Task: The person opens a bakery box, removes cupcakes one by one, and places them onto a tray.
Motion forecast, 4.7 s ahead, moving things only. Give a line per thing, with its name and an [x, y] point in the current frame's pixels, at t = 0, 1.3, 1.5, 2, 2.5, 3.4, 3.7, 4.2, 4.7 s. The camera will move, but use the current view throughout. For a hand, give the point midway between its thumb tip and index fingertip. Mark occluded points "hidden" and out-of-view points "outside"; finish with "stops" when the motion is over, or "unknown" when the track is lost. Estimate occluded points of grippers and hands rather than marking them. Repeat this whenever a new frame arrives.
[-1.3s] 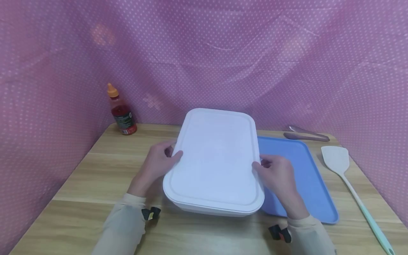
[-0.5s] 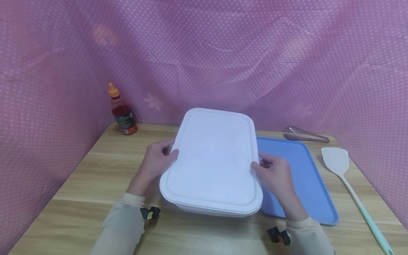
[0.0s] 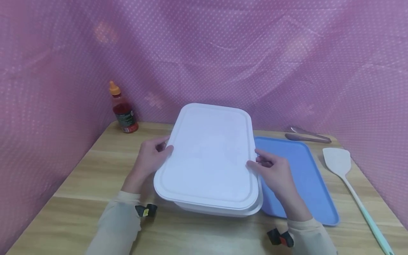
white plastic box lid: [209, 153] [154, 164] [148, 166] [136, 169] [126, 171] [119, 175] [119, 175] [117, 184] [122, 179]
left hand: [169, 140] [116, 154] [110, 155] [100, 160] [89, 164] [85, 166] [85, 166] [88, 167] [90, 166]
right hand: [248, 155] [199, 166] [193, 166] [182, 168] [172, 170] [165, 174] stops

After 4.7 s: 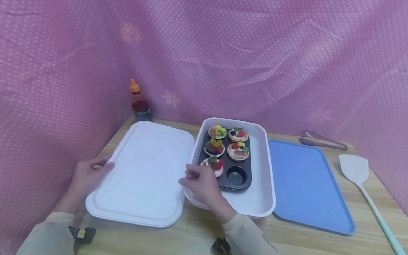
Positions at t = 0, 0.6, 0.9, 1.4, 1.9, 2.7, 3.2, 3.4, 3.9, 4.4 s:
left hand: [110, 159] [111, 171] [111, 173] [108, 170] [147, 149] [193, 149] stops
right hand: [180, 173] [200, 171] [209, 172] [219, 166] [228, 160] [232, 159] [228, 160] [226, 160] [220, 165] [213, 165]

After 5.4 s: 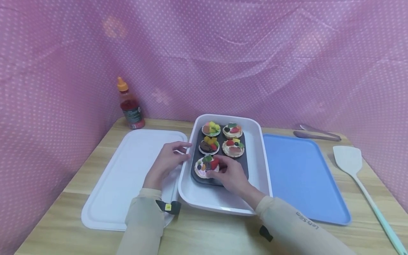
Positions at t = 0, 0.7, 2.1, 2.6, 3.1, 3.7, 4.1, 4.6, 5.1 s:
pink frosted cupcake with strawberry: [207, 166] [206, 167] [207, 169] [208, 168] [208, 168] [207, 166] [221, 156] [262, 138] [282, 132]
right hand: [207, 164] [206, 165] [207, 165] [208, 165] [209, 164] [209, 162] [223, 154] [262, 137] [282, 130]

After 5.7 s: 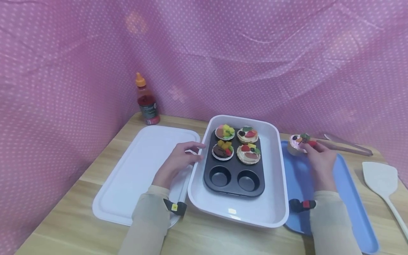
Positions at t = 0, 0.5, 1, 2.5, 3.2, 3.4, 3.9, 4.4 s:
right hand: [299, 142] [296, 145] [296, 146] [296, 124] [275, 124] [271, 126] [272, 128] [259, 127]

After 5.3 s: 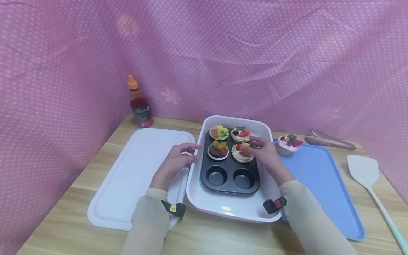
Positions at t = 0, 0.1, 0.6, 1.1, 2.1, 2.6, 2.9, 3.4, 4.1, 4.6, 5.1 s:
right hand: [242, 143] [241, 145] [239, 147] [239, 149] [238, 148] [239, 148] [240, 148] [239, 148] [239, 149] [237, 149] [236, 151]

